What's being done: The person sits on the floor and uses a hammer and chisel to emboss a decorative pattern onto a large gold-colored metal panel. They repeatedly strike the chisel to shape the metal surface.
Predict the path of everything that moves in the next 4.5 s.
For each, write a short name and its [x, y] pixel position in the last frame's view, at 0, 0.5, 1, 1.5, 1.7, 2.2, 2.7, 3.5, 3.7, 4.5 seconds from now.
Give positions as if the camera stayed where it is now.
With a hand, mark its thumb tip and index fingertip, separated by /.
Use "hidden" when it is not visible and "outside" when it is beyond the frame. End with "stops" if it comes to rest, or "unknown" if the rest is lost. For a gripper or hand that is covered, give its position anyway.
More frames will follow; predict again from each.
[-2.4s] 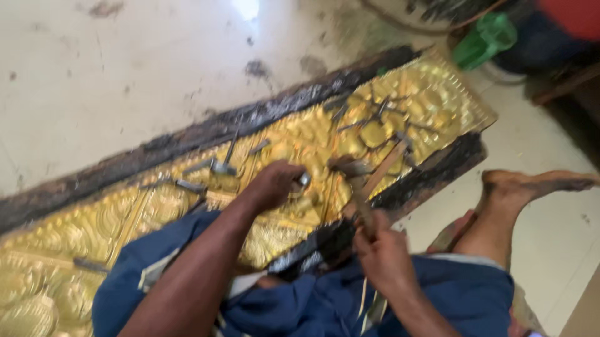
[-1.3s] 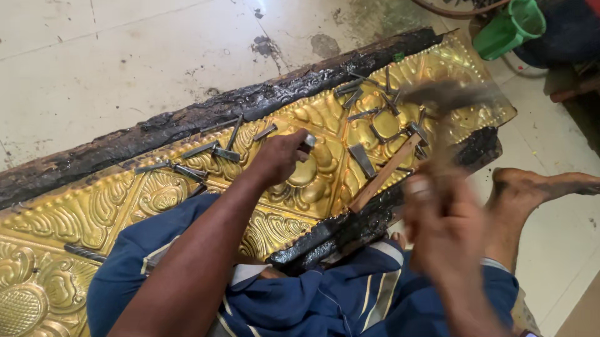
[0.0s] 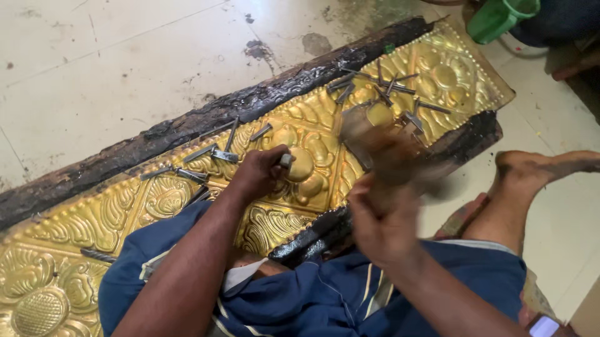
ball-peen hammer with dark wooden handle: [392, 168] [320, 186] [342, 168] [360, 228] [357, 167] [410, 231] [336, 191] [367, 149] [352, 154] [353, 154]
thick square steel chisel: [285, 162] [275, 173] [282, 165] [291, 175] [294, 177] [303, 178] [299, 166] [289, 156] [291, 155] [296, 151]
left hand: [278, 165]/[290, 154] [285, 182]/[289, 169] [283, 172]/[289, 164] [284, 179]/[297, 166] [284, 181]/[297, 168] [294, 175]/[300, 169] [299, 175]/[296, 174] [284, 170]/[289, 159] [284, 166]/[290, 156] [295, 160]/[293, 148]
right hand: [354, 188]/[362, 176] [336, 211]/[338, 196] [354, 210]/[364, 189] [350, 215]/[356, 195] [360, 207]/[367, 185] [380, 230]/[388, 212] [345, 223]/[352, 202] [365, 190]/[375, 181] [349, 190]/[358, 167] [351, 184]/[356, 165]

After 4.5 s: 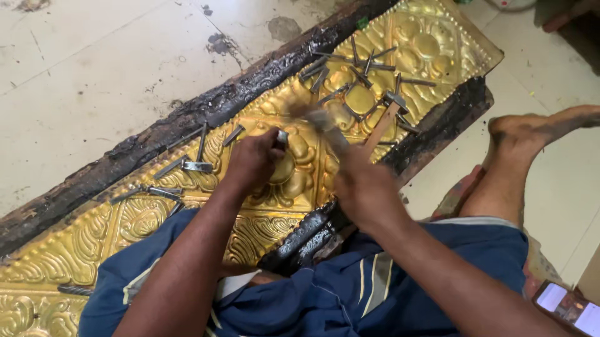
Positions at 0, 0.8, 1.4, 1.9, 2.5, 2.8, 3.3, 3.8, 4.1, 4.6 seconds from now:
ball-peen hammer with dark wooden handle: [334, 139] [338, 158] [437, 114] [313, 144] [405, 74] [329, 78] [303, 107] [297, 155] [292, 170] [446, 169]
thick square steel chisel: [280, 139] [288, 142] [282, 135] [278, 132] [276, 133] [264, 128] [261, 141] [260, 158] [262, 151] [267, 161]
left hand: [280, 149]/[277, 136] [286, 158]/[286, 149] [271, 150]/[277, 135] [275, 151]/[278, 132] [274, 146]/[271, 134] [269, 147]/[269, 132] [265, 154]/[267, 134] [266, 165]/[263, 147] [267, 162]/[273, 146] [265, 165]/[272, 152]
right hand: [335, 172]/[338, 151] [344, 188]/[344, 162] [379, 154]/[391, 152] [338, 167]/[336, 140] [359, 138]/[364, 113] [341, 150]/[344, 130] [315, 161]/[321, 138] [324, 184]/[322, 157] [321, 195]/[320, 174] [359, 204]/[376, 185]

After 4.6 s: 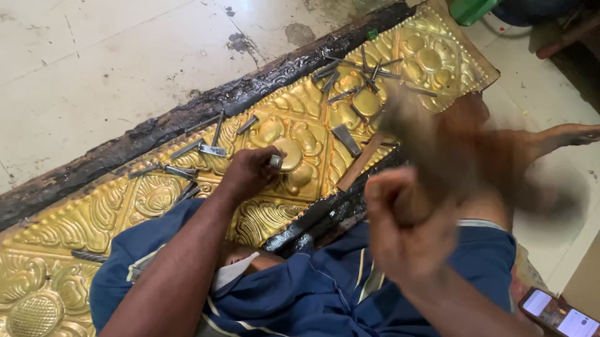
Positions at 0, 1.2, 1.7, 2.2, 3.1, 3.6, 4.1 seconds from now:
ball-peen hammer with dark wooden handle: [445, 168] [445, 185] [330, 171] [356, 132] [382, 105] [323, 142] [356, 122]
thick square steel chisel: [275, 162] [289, 158] [290, 157] [287, 139] [278, 139] [273, 143] [275, 151]
left hand: [273, 165]/[280, 154] [283, 165]/[285, 159] [286, 163]/[287, 155] [286, 154]/[285, 141] [282, 153]/[277, 144] [272, 152]/[273, 147] [274, 152]/[277, 153]
right hand: [368, 197]/[383, 181] [370, 187]/[374, 189] [345, 191]/[351, 173] [356, 172]/[367, 158] [349, 148]/[353, 133] [339, 164]/[344, 138] [353, 171]/[357, 158]

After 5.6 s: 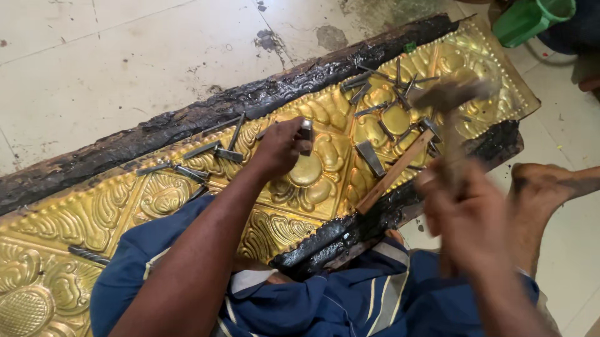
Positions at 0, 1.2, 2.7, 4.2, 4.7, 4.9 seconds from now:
ball-peen hammer with dark wooden handle: [451, 140] [354, 130] [396, 155] [365, 187] [425, 205] [345, 178]
thick square steel chisel: [306, 129] [309, 132] [322, 146] [312, 164] [306, 161] [297, 158]
left hand: [310, 143]/[304, 134] [296, 144]/[304, 137] [317, 150]/[324, 137] [302, 164]/[311, 159] [298, 167]/[305, 161] [297, 163]/[301, 157]
right hand: [428, 174]/[436, 171] [390, 156]/[388, 142] [398, 188]/[406, 177] [369, 217]/[378, 209] [393, 213]/[401, 206] [362, 216]/[368, 198]

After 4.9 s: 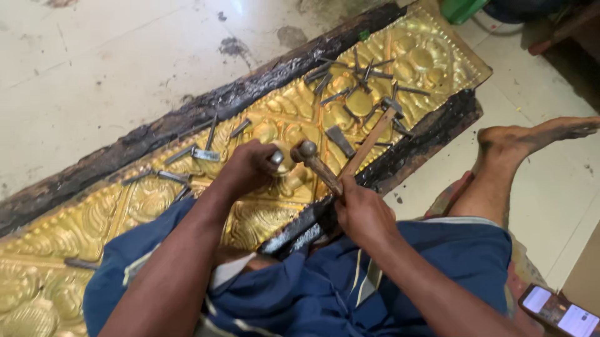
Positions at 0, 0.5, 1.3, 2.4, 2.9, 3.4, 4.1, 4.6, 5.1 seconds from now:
ball-peen hammer with dark wooden handle: [321, 170] [354, 152] [354, 104] [335, 98] [319, 141] [321, 153] [321, 163] [288, 149] [288, 149]
thick square steel chisel: [276, 159] [250, 131] [270, 142] [268, 140] [271, 147] [279, 146] [272, 141] [273, 136] [273, 136]
left hand: [276, 164]/[279, 158] [259, 146]/[263, 139] [266, 154]/[270, 144] [271, 144]/[271, 140] [267, 153]/[272, 147] [274, 155]/[274, 149] [272, 153]/[262, 151] [266, 139]/[259, 135] [266, 159]/[260, 143]
right hand: [341, 204]/[344, 186] [352, 187]/[363, 170] [337, 147]/[344, 127] [342, 148]/[350, 127] [336, 174]/[342, 142] [327, 185]/[335, 166] [309, 164]/[304, 166] [455, 187]/[456, 170] [540, 161]/[543, 148]

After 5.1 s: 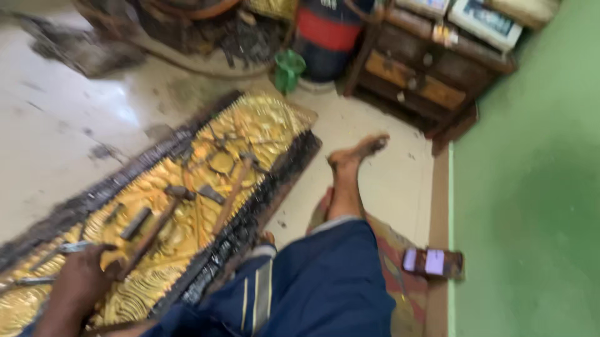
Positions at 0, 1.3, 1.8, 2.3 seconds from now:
left hand: [125, 263]/[117, 250] outside unknown
right hand: [319, 181]/[321, 172] [337, 192]/[339, 176] [186, 235]/[192, 233] [223, 239]/[211, 229]

